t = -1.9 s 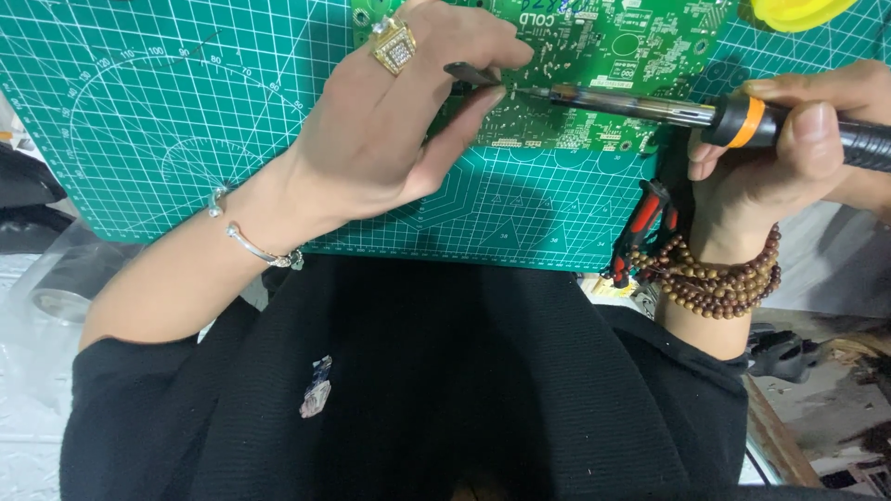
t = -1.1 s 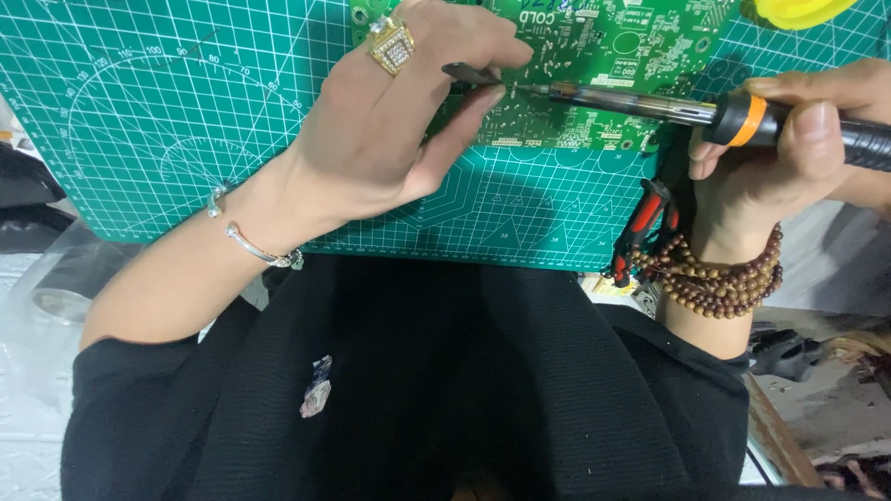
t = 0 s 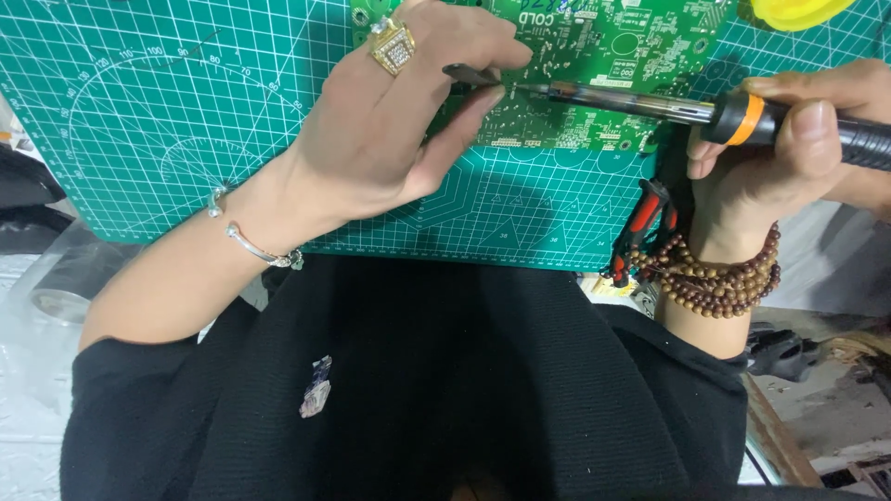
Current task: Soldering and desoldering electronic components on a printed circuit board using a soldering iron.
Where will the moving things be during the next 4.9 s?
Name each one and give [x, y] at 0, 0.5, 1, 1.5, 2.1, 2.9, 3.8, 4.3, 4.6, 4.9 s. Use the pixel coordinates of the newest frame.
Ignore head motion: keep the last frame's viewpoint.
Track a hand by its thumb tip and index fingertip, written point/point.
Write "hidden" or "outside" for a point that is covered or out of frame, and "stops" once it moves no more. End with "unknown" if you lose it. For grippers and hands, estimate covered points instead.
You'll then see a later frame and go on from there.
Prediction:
black and orange soldering iron: [746, 118] [741, 115] [746, 106] [818, 65] [847, 37] [860, 73] [860, 78] [764, 106] [774, 99] [778, 97]
black tweezers: [468, 77] [467, 74] [452, 64] [350, 39] [394, 91] [428, 131] [441, 133] [444, 136] stops
left hand: [492, 78]/[509, 53] [495, 80]/[510, 51] [489, 77]/[502, 40] [428, 29]/[425, 23] [427, 79]/[454, 68] [426, 107]/[463, 74] [439, 100]/[487, 65] [440, 99]/[489, 56] [440, 96]/[486, 55] [435, 94]/[494, 61]
right hand: [816, 109]/[757, 73] [798, 117]/[747, 75] [823, 88]/[773, 89] [889, 44]/[841, 45] outside/[875, 31] outside/[868, 62] outside/[864, 62] [841, 105]/[790, 84] [857, 96]/[801, 73] [866, 91]/[802, 72]

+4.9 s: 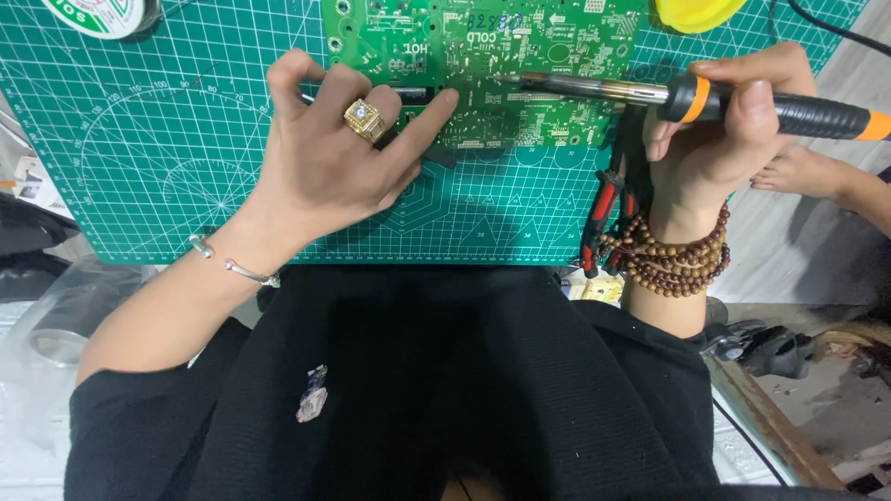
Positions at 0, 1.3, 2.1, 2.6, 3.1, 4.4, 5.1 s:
black and orange soldering iron: [696, 99] [706, 93] [701, 97] [700, 93] [700, 94] [713, 93] [706, 93]
black tweezers: [420, 150] [429, 152] [433, 131] [433, 140] [430, 152] [372, 172] [413, 115]
left hand: [406, 115]/[452, 84] [415, 107]/[469, 84] [443, 103]/[450, 89] [448, 96]/[456, 87] [451, 98]/[462, 89] [426, 114]/[429, 110] [419, 101]/[453, 59]
right hand: [761, 89]/[714, 77] [770, 82]/[724, 76] [768, 87]/[720, 79] [768, 79]/[720, 72] [766, 81]/[721, 75] [782, 82]/[730, 74] [771, 83]/[723, 71]

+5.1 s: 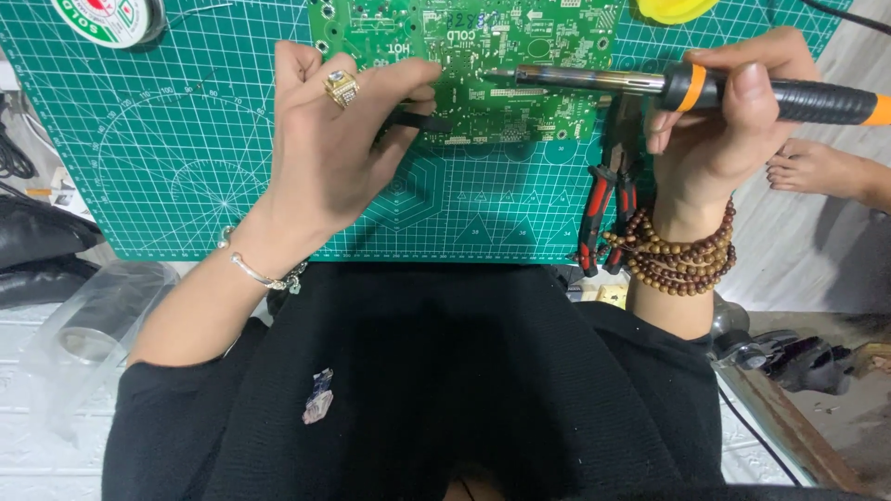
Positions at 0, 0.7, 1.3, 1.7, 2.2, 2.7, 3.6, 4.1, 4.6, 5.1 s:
black and orange soldering iron: [692, 88] [653, 106] [647, 100] [647, 97] [646, 99] [648, 100] [648, 104] [654, 101] [659, 98] [660, 92]
black tweezers: [405, 118] [423, 115] [434, 117] [430, 110] [430, 108] [426, 107] [433, 111] [434, 114] [374, 91] [388, 110]
left hand: [412, 106]/[438, 64] [414, 90]/[435, 84] [432, 69]/[443, 58] [419, 77]/[439, 73] [421, 76]/[437, 71] [415, 80]/[430, 79] [406, 82]/[431, 70] [414, 92]/[434, 70] [371, 95]/[404, 76] [421, 106]/[416, 86]
right hand: [754, 74]/[709, 66] [706, 90]/[676, 82] [700, 83]/[665, 78] [701, 76]/[666, 72] [697, 80]/[667, 73] [698, 82]/[664, 74] [697, 87]/[671, 84] [705, 77]/[676, 83] [711, 77]/[681, 79] [718, 73]/[686, 74]

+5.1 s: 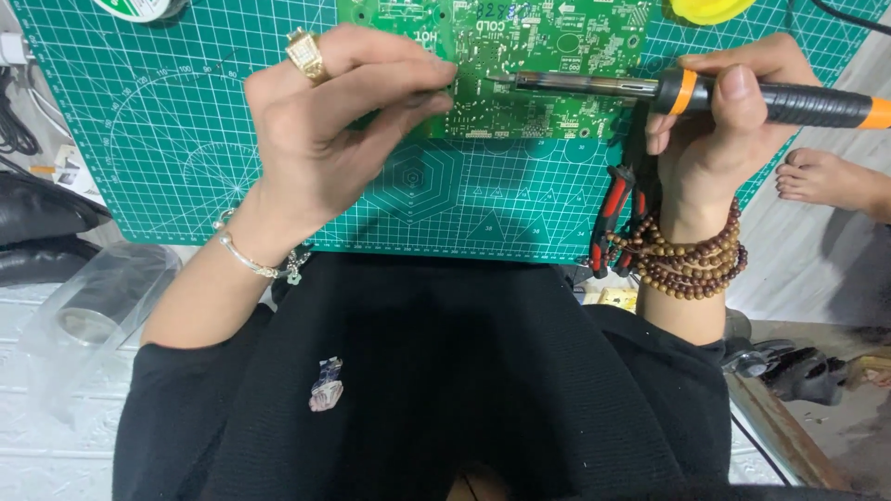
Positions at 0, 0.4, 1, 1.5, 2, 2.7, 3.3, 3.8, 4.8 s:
black tweezers: [415, 97] [416, 108] [427, 126] [427, 128] [461, 110] [465, 111] stops
left hand: [447, 96]/[446, 75] [450, 96]/[448, 80] [439, 96]/[456, 95] [430, 93]/[456, 98] [469, 91]/[481, 89] [472, 85]/[486, 86] [477, 95]/[486, 87] stops
right hand: [745, 74]/[709, 76] [750, 71]/[710, 72] [747, 70]/[706, 70] [743, 73]/[702, 73] [728, 75]/[693, 76] [726, 81]/[695, 79] [730, 80]/[692, 79] stops

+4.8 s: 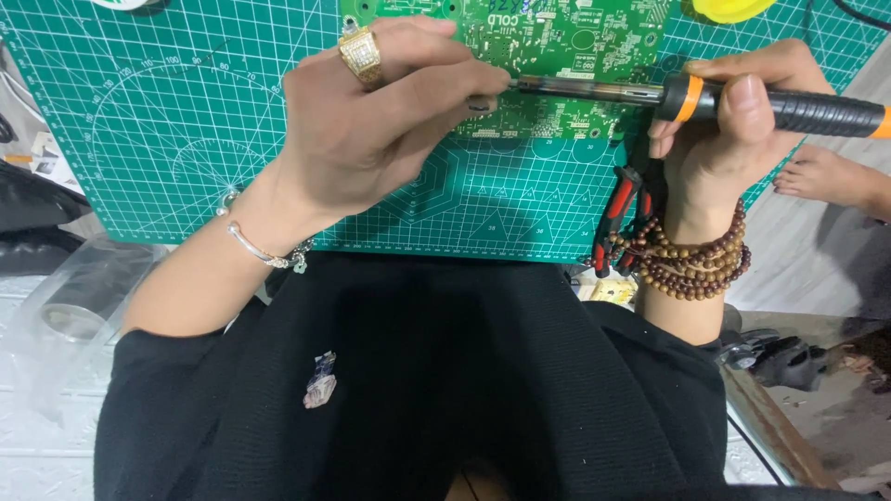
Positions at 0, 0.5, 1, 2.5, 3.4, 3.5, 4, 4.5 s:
black and orange soldering iron: [689, 99] [684, 101] [869, 24] outside [831, 68] [800, 77] [727, 101] [701, 109]
black tweezers: [477, 103] [474, 101] [421, 71] [429, 66] [441, 50] [463, 46] [485, 33] [488, 41]
left hand: [488, 93]/[496, 84] [482, 102]/[488, 82] [455, 86]/[458, 62] [465, 82]/[474, 52] [463, 74]/[466, 56] [478, 77]/[486, 54] [499, 56]/[513, 31] [503, 63]/[503, 25]
right hand: [749, 81]/[712, 76] [741, 83]/[712, 84] outside [798, 5]/outside outside/[871, 56] outside/[836, 60] [815, 80]/[770, 83] [787, 94]/[723, 82]

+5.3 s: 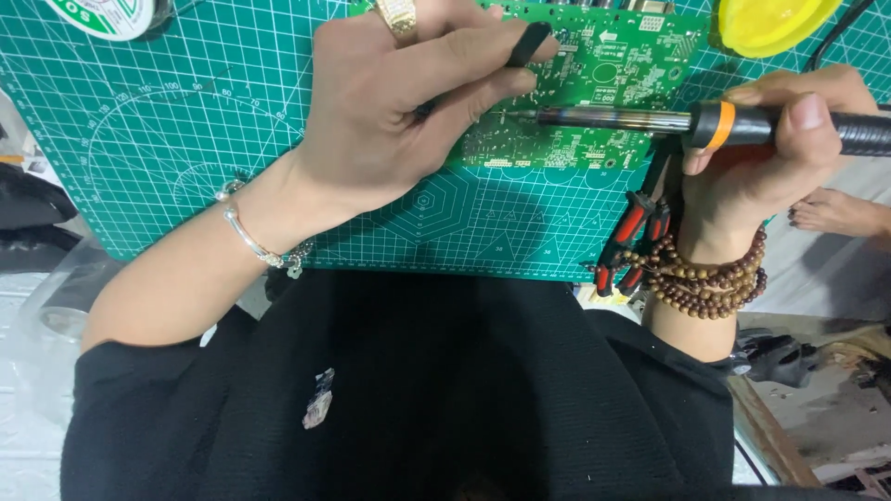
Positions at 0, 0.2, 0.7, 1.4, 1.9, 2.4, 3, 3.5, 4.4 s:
left hand: [526, 76]/[545, 48] [526, 75]/[543, 47] [536, 78]/[544, 40] [537, 71]/[546, 45] [531, 66]/[530, 52] [524, 70]/[527, 47] [524, 67]/[521, 47] [527, 62]/[516, 69] [527, 64]/[526, 54]

